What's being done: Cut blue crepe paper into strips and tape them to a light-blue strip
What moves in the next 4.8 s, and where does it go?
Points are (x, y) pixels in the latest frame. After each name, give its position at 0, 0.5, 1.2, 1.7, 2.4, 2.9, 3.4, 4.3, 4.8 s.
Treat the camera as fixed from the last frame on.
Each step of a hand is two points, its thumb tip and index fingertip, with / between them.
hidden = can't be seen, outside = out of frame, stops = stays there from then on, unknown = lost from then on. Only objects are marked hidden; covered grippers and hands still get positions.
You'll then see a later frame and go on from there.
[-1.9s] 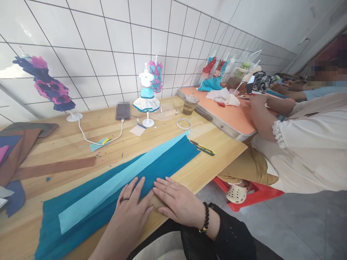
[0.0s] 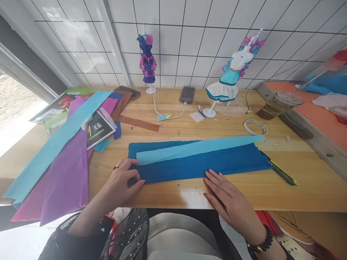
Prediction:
left hand: (142, 179)/(137, 184) (142, 179)/(136, 184) (134, 181)/(131, 186) (132, 181)/(126, 188) (129, 178)/(134, 169) (139, 182)/(151, 180) (144, 192)/(156, 184) (169, 196)/(174, 180) (191, 210)/(187, 181)
right hand: (208, 195)/(202, 179) (209, 195)/(202, 180) (209, 195)/(202, 180) (209, 195)/(203, 180) (209, 194)/(203, 178) (204, 189)/(200, 176) (204, 188)/(200, 178) (201, 191)/(196, 178) (198, 191)/(195, 178)

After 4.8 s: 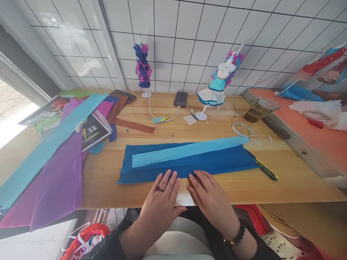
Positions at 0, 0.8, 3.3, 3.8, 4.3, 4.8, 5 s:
left hand: (185, 207)/(181, 180) (158, 208)/(149, 183) unknown
right hand: (192, 188)/(188, 177) (180, 202)/(174, 183) (249, 175)/(246, 161) (252, 172)/(250, 159) (252, 176)/(247, 164) (243, 180)/(238, 167) (233, 184)/(226, 170)

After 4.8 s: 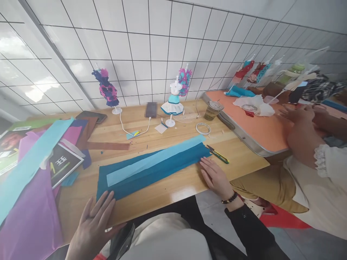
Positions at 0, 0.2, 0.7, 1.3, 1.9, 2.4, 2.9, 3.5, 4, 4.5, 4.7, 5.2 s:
dark blue crepe paper sheet: (157, 170) (152, 171) (147, 169) stops
narrow light-blue paper strip: (157, 157) (152, 159) (147, 159) stops
left hand: (119, 219)/(116, 200) (112, 224)/(108, 200) (156, 196)/(157, 180) (183, 194)/(180, 174) stops
right hand: (203, 172)/(199, 163) (196, 178)/(190, 168) (189, 182)/(184, 173) (196, 169)/(191, 166) (199, 167)/(198, 168) (201, 165)/(199, 162) (203, 165)/(200, 161) (194, 181)/(188, 172) (200, 179)/(197, 168) (203, 177)/(200, 167) (203, 177)/(200, 165) (193, 181)/(190, 170)

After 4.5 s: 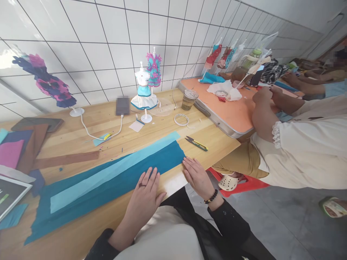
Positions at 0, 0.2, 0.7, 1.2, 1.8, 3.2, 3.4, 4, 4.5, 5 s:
narrow light-blue paper strip: (120, 166) (120, 166) (120, 166) (120, 166) (120, 166) (120, 166) (120, 166) (120, 166) (130, 163) (129, 158)
left hand: (164, 193)/(161, 174) (164, 193)/(161, 174) (164, 193)/(161, 174) (162, 196)/(158, 176) (131, 214)/(123, 192) (67, 248)/(45, 231) unknown
right hand: (186, 171)/(181, 162) (185, 171)/(181, 160) (176, 178)/(172, 167) (180, 175)/(175, 164) (181, 176)/(176, 166) (182, 175)/(178, 165) (183, 173)/(180, 164) (197, 149)/(195, 142) (200, 149)/(197, 144) (199, 149)/(197, 145)

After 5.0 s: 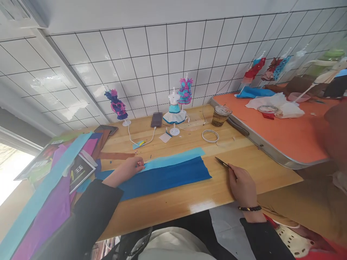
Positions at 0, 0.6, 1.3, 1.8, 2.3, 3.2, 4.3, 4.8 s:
dark blue crepe paper sheet: (152, 178) (152, 178) (157, 184) (133, 165) (139, 160) (147, 152) (146, 150) (144, 145)
narrow light-blue paper strip: (155, 163) (153, 145) (150, 149) stops
yellow and black thread snips: (226, 165) (226, 165) (227, 166) (227, 166) (227, 166) (247, 168) (175, 170) (171, 160)
left hand: (145, 166)/(143, 168) (141, 143)/(140, 140) (159, 176)/(154, 174) (132, 158)/(131, 157) unknown
right hand: (229, 171)/(227, 166) (230, 170)/(228, 165) (231, 170)/(229, 165) (230, 171)/(230, 165) (230, 171)/(230, 166) (244, 171)/(250, 165) (165, 172)/(170, 173) (161, 162)/(165, 164)

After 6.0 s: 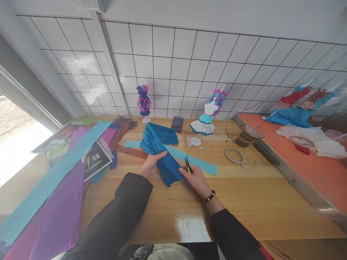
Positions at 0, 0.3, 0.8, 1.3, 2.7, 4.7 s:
dark blue crepe paper sheet: (160, 148) (160, 148) (161, 148) (161, 148) (164, 149) (172, 157)
yellow and black thread snips: (189, 168) (188, 168) (190, 166) (191, 167) (192, 168) (198, 161)
left hand: (167, 153)/(165, 149) (166, 150)/(164, 148) (166, 149)/(165, 148) (165, 149)/(165, 148) (169, 155)/(171, 149) (201, 189)/(196, 162)
right hand: (180, 169)/(181, 171) (179, 169)/(180, 170) (181, 167)/(183, 169) (181, 168)/(182, 172) (181, 169)/(181, 172) (187, 162)/(189, 167)

